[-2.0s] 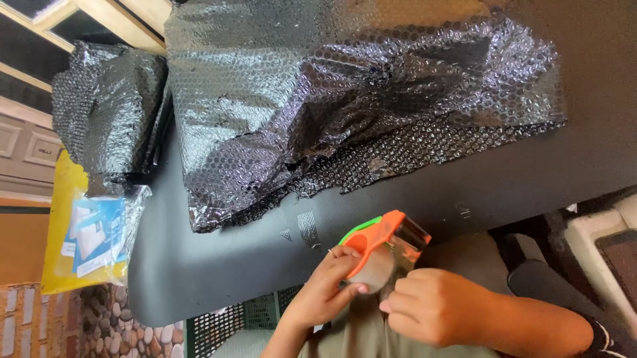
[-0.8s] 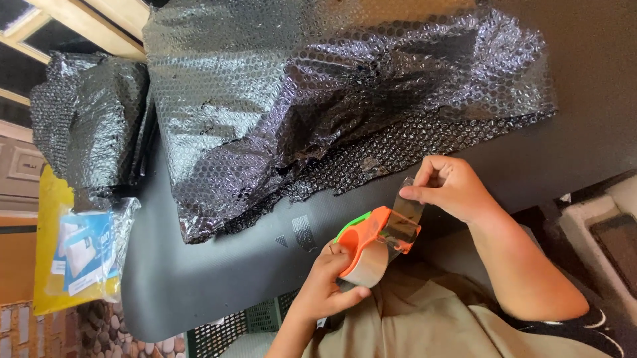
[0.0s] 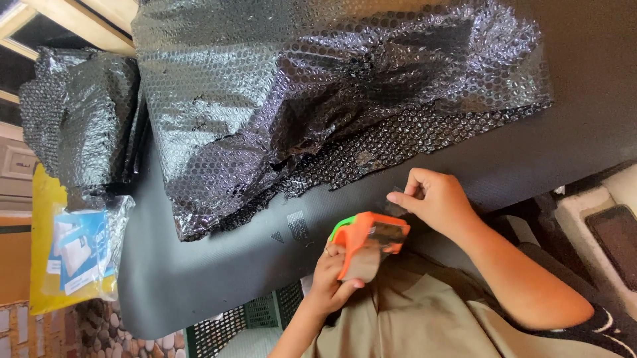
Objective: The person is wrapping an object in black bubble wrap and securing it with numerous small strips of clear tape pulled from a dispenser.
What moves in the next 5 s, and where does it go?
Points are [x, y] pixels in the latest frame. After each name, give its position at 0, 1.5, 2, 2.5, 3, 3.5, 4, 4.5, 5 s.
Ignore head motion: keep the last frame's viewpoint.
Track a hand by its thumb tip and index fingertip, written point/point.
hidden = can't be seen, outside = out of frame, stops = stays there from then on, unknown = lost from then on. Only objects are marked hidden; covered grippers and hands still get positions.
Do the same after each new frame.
orange and green tape dispenser with tape roll: [366, 244] [393, 222] [399, 220] [400, 225] [403, 220] [401, 222] [399, 221] [400, 225] [403, 225]
strip of clear tape: [396, 202] [603, 170] [620, 163] stops
strip of clear tape: hidden hidden hidden hidden hidden hidden [437, 178] [421, 178] [421, 181]
left hand: [357, 280]/[362, 264] [384, 260]/[377, 259] [400, 263]/[393, 258] [407, 272]/[394, 254] [416, 263]/[405, 252] [422, 271]/[404, 254] [409, 268]/[385, 258] stops
right hand: [391, 197]/[415, 202] [597, 165]/outside [431, 210]/[446, 188] [433, 209]/[438, 213] [439, 234]/[438, 211] [424, 252]/[455, 261] [442, 175]/[479, 177] [412, 182]/[445, 168] [416, 183]/[444, 174]

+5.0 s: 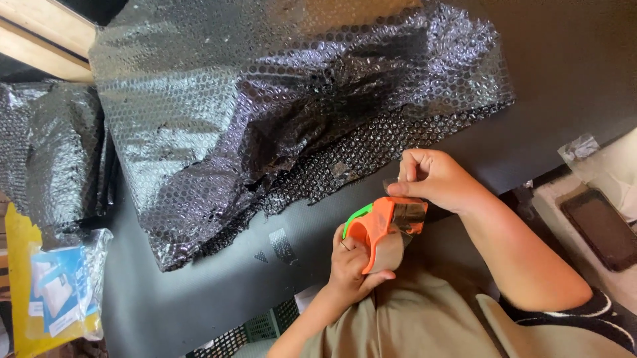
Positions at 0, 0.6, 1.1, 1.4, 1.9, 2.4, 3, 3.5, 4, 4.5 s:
orange and green tape dispenser with tape roll: [383, 233] [385, 229] [382, 233] [382, 233] [385, 229] [382, 228] [382, 238] [386, 240] [386, 239] [369, 241]
strip of clear tape: [396, 188] [397, 184] [407, 188] [400, 189] [400, 188] [395, 189] [496, 183] [546, 184] [549, 177] [548, 172]
left hand: [392, 275]/[365, 268] [395, 271]/[368, 265] [388, 269]/[359, 272] [389, 275]/[360, 270] [392, 271]/[363, 268] [391, 271]/[371, 264] [385, 278]/[365, 271] [388, 279]/[368, 273] [388, 281]/[368, 275] [387, 282]/[380, 257]
right hand: [391, 190]/[418, 179] [392, 185]/[420, 177] [393, 186]/[429, 172] [386, 192]/[419, 177] [387, 189]/[420, 177] [386, 192]/[412, 178] [503, 182]/[525, 165] [544, 173]/[562, 176] [555, 157]/[605, 156] [391, 238]/[398, 217]

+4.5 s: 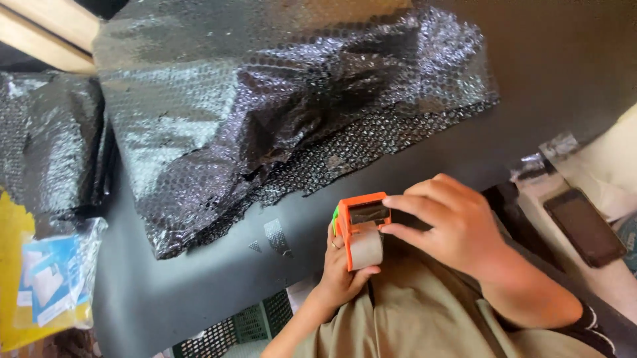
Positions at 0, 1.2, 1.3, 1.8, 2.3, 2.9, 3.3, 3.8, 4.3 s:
orange and green tape dispenser with tape roll: [361, 229] [363, 215] [365, 216] [365, 213] [364, 212] [364, 210] [362, 217] stops
strip of clear tape: hidden hidden hidden hidden hidden [415, 234] [389, 161] [383, 173] [380, 176]
left hand: [377, 267]/[371, 244] [385, 253]/[368, 236] [388, 253]/[369, 235] [392, 257]/[376, 237] [393, 253]/[364, 244] [381, 252]/[360, 247] [372, 256]/[359, 245] [373, 261]/[350, 251] [371, 261]/[344, 254]
right hand: [381, 222]/[388, 200] [390, 210]/[394, 209] [391, 214]/[398, 214] [382, 240]/[407, 235] [390, 250]/[417, 253] [432, 241]/[482, 245] [386, 158]/[412, 148] [364, 176]/[389, 167] [367, 176]/[393, 171]

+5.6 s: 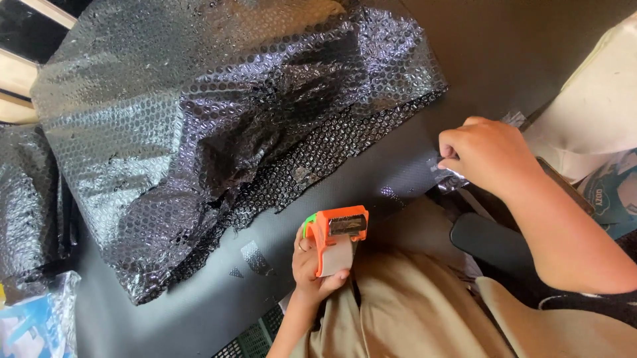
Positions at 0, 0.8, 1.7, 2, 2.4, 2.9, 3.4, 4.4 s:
orange and green tape dispenser with tape roll: [333, 237] [334, 233] [346, 225] [347, 229] [350, 230] [347, 234] stops
strip of clear tape: hidden hidden hidden hidden [395, 224] [379, 186] [368, 186] [369, 190]
left hand: [343, 272]/[331, 259] [363, 275]/[341, 261] [370, 255]/[343, 262] [375, 266]/[340, 265] [370, 274]/[333, 272] [359, 277]/[321, 273] [352, 263]/[326, 268] [353, 264]/[321, 274]
right hand: [446, 167]/[460, 163] [358, 211]/[356, 215] [371, 256]/[396, 246] [376, 250]/[401, 241] [418, 205]/[446, 211] [381, 179]/[400, 171] [357, 187]/[383, 184] [355, 191]/[385, 183]

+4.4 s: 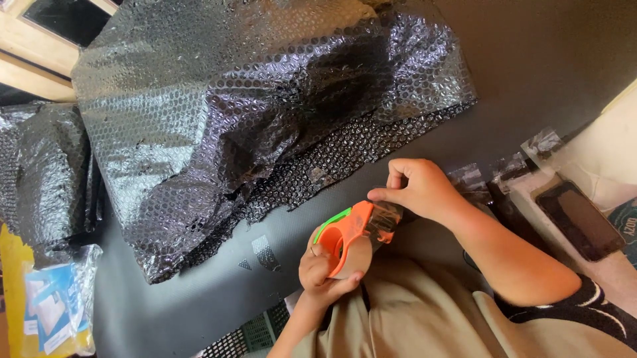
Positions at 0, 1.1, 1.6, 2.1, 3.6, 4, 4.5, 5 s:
orange and green tape dispenser with tape roll: [353, 237] [338, 242] [337, 239] [337, 232] [347, 238] [343, 237] [349, 236] [350, 241]
strip of clear tape: [383, 199] [415, 196] [421, 204] hidden [425, 200] stops
strip of clear tape: hidden hidden hidden hidden hidden [386, 224] [392, 236] [385, 200]
left hand: [360, 271]/[327, 277] [342, 277]/[313, 281] [339, 276]/[312, 281] [343, 276]/[321, 279] [373, 281]/[338, 275] [358, 285]/[326, 275] [361, 285]/[325, 272] [352, 282]/[321, 273]
right hand: [370, 197]/[401, 192] [421, 205]/[429, 199] [433, 206]/[446, 204] [376, 211]/[381, 188] [381, 255]/[398, 252] [399, 207]/[424, 202] [415, 222]/[448, 229] [387, 191]/[405, 185]

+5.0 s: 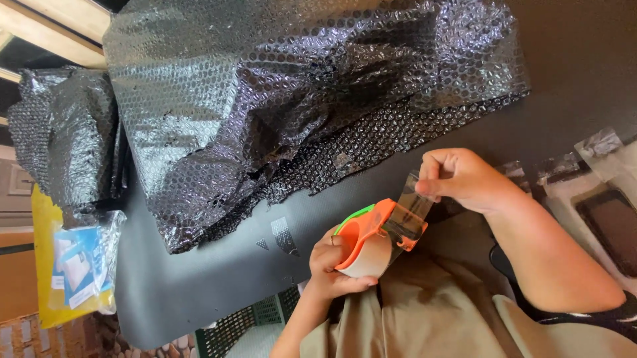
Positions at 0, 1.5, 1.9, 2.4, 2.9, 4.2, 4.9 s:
orange and green tape dispenser with tape roll: [375, 237] [347, 232] [347, 226] [360, 227] [367, 227] [367, 234] [363, 219]
strip of clear tape: [415, 198] [430, 224] stops
strip of clear tape: hidden hidden hidden hidden hidden [420, 187] [387, 295]
left hand: [374, 280]/[341, 266] [341, 272]/[325, 269] [345, 273]/[330, 266] [381, 272]/[353, 266] [394, 270]/[358, 271] [370, 278]/[344, 273] [370, 267]/[352, 256]
right hand: [418, 188]/[438, 184] [424, 230]/[437, 225] [425, 212]/[456, 194] [387, 217]/[392, 200] [407, 225]/[405, 208] [426, 172]/[450, 173] outside/[408, 350]

